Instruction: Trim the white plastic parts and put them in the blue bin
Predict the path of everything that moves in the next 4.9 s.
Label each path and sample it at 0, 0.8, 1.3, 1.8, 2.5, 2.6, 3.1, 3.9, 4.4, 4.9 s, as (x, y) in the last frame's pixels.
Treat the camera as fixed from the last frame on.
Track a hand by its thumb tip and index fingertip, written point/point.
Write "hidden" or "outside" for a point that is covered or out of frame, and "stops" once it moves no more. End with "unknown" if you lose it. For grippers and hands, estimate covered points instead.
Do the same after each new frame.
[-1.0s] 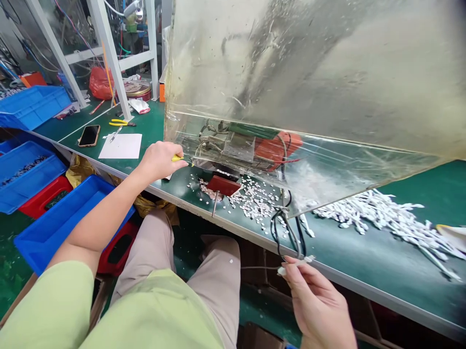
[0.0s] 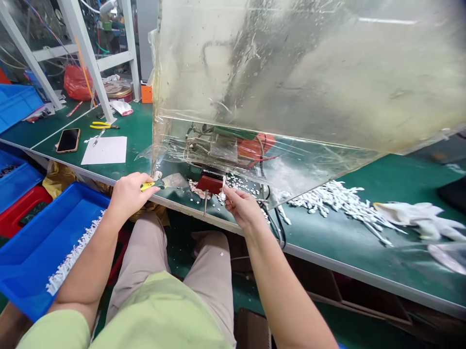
scraper with yellow-green handle: (160, 183) (163, 175) (167, 177) (171, 179) stops
white plastic stick part: (224, 185) (222, 183) (224, 171) (224, 171) (208, 177) (200, 179) (184, 181) (164, 179) hidden hidden
white plastic stick part: hidden hidden hidden hidden (245, 199) (232, 190) (213, 182) (221, 179) (217, 182) (202, 183)

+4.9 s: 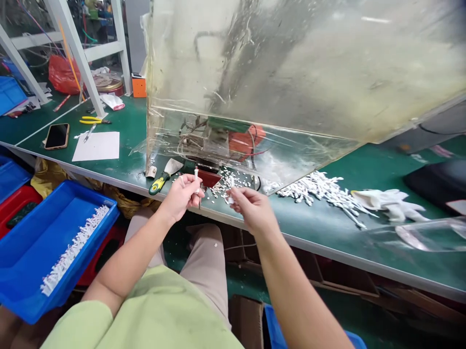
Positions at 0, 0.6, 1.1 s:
white plastic stick part: (197, 176) (178, 180) (179, 182)
white plastic stick part: (230, 199) (207, 175) (207, 175)
left hand: (206, 184)/(201, 186) (188, 184)/(183, 183) (190, 185)/(184, 183)
right hand: (232, 190)/(230, 196) (204, 173)/(205, 179) (204, 171)/(204, 178)

